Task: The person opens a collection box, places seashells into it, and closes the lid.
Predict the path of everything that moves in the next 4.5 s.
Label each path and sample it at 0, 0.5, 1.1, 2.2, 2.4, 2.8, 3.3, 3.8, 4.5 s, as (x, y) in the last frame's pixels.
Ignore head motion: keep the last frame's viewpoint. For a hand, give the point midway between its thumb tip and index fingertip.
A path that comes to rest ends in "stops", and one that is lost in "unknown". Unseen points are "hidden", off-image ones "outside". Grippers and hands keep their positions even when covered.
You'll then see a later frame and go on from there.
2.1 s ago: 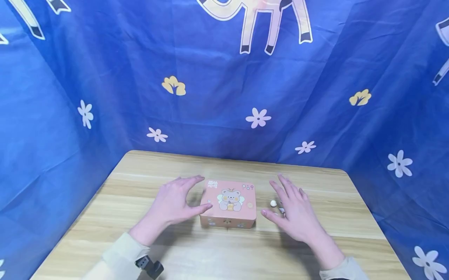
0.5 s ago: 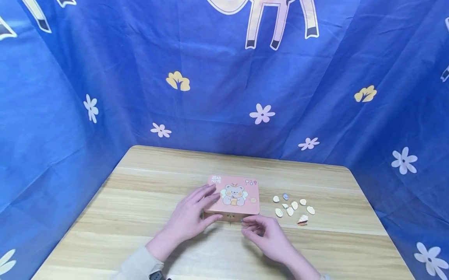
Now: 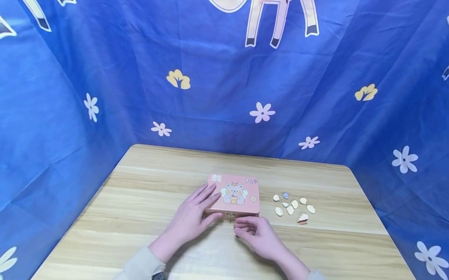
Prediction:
left hand: (209, 205) (209, 204) (209, 204) (208, 204) (208, 204) (208, 203) (208, 200) (205, 195) (203, 188)
right hand: (222, 227) (221, 223) (218, 224) (216, 223) (217, 222) (217, 221) (217, 219) (217, 215) (219, 208)

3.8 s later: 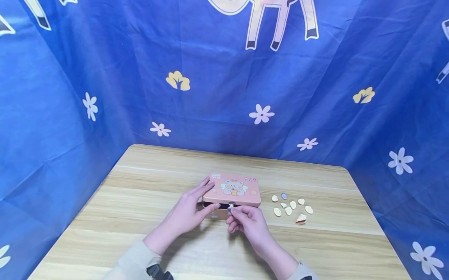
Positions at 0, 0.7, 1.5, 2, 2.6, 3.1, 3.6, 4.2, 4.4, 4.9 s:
pink tin box with hinged lid: (232, 196) (232, 197) (232, 197) (232, 196) (232, 195) (233, 191) (233, 188) (233, 185) stops
left hand: (205, 194) (203, 188) (201, 181) (201, 179) (201, 176) (202, 172) (203, 168) (203, 164) stops
right hand: (217, 214) (219, 208) (247, 197) (246, 190) (246, 184) (244, 176) (244, 173) (243, 169) (242, 167) (241, 165)

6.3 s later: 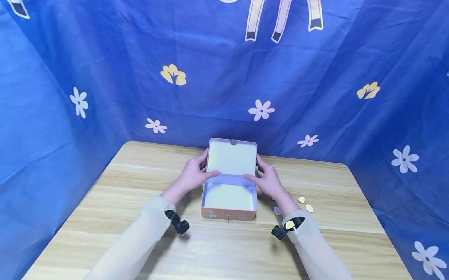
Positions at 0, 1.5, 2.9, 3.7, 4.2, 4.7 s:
left hand: (203, 159) (203, 162) (203, 164) (197, 169) (199, 180) (200, 193)
right hand: (238, 163) (237, 166) (237, 169) (243, 171) (249, 174) (252, 182)

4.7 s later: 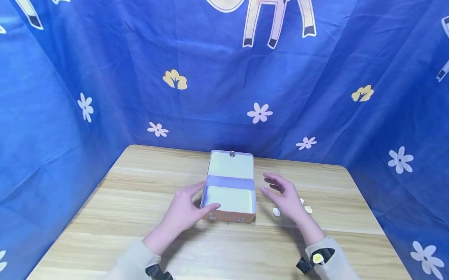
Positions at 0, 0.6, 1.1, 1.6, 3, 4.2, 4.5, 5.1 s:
oval white seashell: (276, 212) (276, 212) (276, 212) (276, 212) (276, 211) (269, 195) (262, 191) (246, 187)
right hand: (251, 182) (263, 190) (268, 197) (268, 205) (263, 213) (256, 197) (248, 193) (231, 189)

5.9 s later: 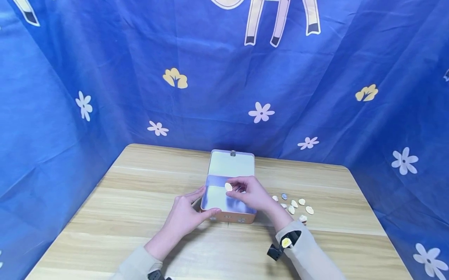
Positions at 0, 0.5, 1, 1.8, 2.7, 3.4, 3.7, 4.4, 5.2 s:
oval white seashell: (229, 187) (222, 188) (220, 191) (218, 203) stops
right hand: (215, 189) (208, 190) (207, 194) (216, 190) (251, 183) (262, 193) (262, 198) (261, 199) (259, 193)

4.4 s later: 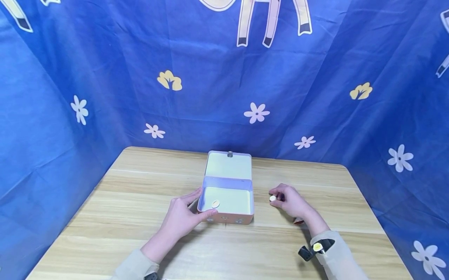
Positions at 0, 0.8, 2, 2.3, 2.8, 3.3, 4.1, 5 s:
small round white seashell: (272, 198) (270, 192) (255, 182) (247, 182) (233, 187) (228, 191) hidden (231, 195)
right hand: (259, 199) (256, 194) (240, 185) (231, 185) (218, 191) (213, 195) (210, 197) (240, 183)

